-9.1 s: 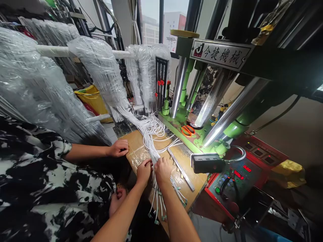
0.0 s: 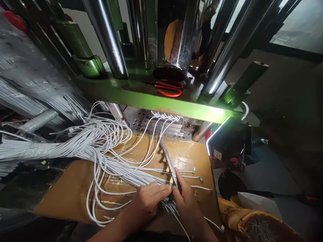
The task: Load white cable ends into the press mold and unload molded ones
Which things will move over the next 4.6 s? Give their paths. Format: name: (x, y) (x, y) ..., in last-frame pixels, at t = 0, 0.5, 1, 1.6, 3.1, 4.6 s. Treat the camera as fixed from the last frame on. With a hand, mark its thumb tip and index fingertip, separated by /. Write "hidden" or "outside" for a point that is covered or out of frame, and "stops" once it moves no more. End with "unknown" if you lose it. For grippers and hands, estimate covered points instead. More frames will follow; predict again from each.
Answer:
white cable with green tip: (166, 194) (167, 186) (168, 186) (167, 188) (167, 185) (166, 185)
white cable with green tip: hidden (156, 178) (159, 174) (165, 178) (164, 173) (163, 174)
left hand: (161, 196)/(173, 191) (161, 181)/(165, 177) (160, 175)/(163, 170) (160, 178)/(170, 176) (159, 166)/(167, 166) (160, 157)/(164, 156)

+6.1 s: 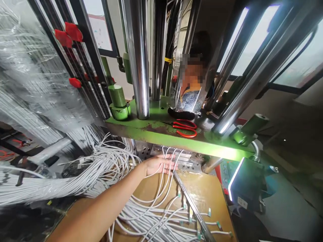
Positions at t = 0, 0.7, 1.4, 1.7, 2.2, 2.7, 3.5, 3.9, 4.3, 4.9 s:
metal jig bar with pins: hidden hidden (184, 184) (184, 186) (180, 180) (192, 179) stops
bunch of white cables with molded plugs: (167, 165) (156, 159) (157, 181) (157, 183) (165, 215) (152, 205) (154, 200) (108, 168) (152, 215) (149, 212)
left hand: (173, 162)/(175, 158) (164, 151)/(167, 155) (160, 182)/(162, 190) (162, 183)/(163, 190) (160, 239)/outside (151, 221)/(154, 234) (162, 218)/(157, 223) (117, 175)/(120, 178) (141, 222)/outside (142, 220)/outside

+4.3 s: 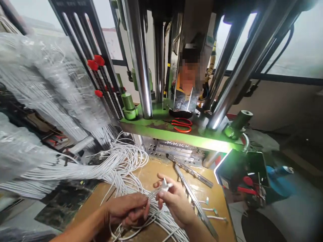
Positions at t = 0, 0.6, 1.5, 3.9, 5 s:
metal jig bar with pins: (195, 200) (195, 200) (193, 190) hidden (194, 191)
bunch of white cables with molded plugs: (155, 193) (154, 192) (150, 155) (149, 155) hidden
left hand: (148, 197)/(147, 216) (149, 197)/(150, 215) (144, 168)/(148, 159) (149, 200)/(152, 187) (180, 182)/(180, 175)
right hand: (158, 195)/(158, 177) (153, 194)/(155, 179) (212, 223)/(204, 210) unknown

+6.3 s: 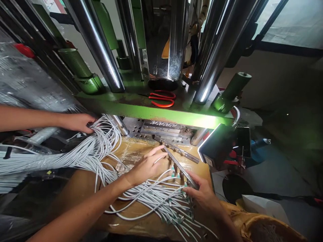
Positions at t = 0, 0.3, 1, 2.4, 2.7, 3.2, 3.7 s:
white cable with green tip: (175, 178) (176, 179) (173, 171) hidden hidden hidden hidden
white cable with green tip: (170, 171) (170, 171) (170, 164) hidden hidden hidden hidden
white cable with green tip: (161, 157) (158, 150) (166, 154) hidden hidden hidden hidden
left hand: (161, 160)/(168, 156) (160, 149)/(163, 145) (164, 155)/(169, 156) (136, 118)/(138, 119) (83, 128)/(87, 126) (105, 124)/(103, 124) (154, 124)/(155, 126)
right hand: (184, 188)/(181, 169) (185, 189)/(187, 170) (181, 181)/(183, 166) (173, 123)/(174, 123) (174, 120)/(175, 118) (174, 124)/(174, 124) unknown

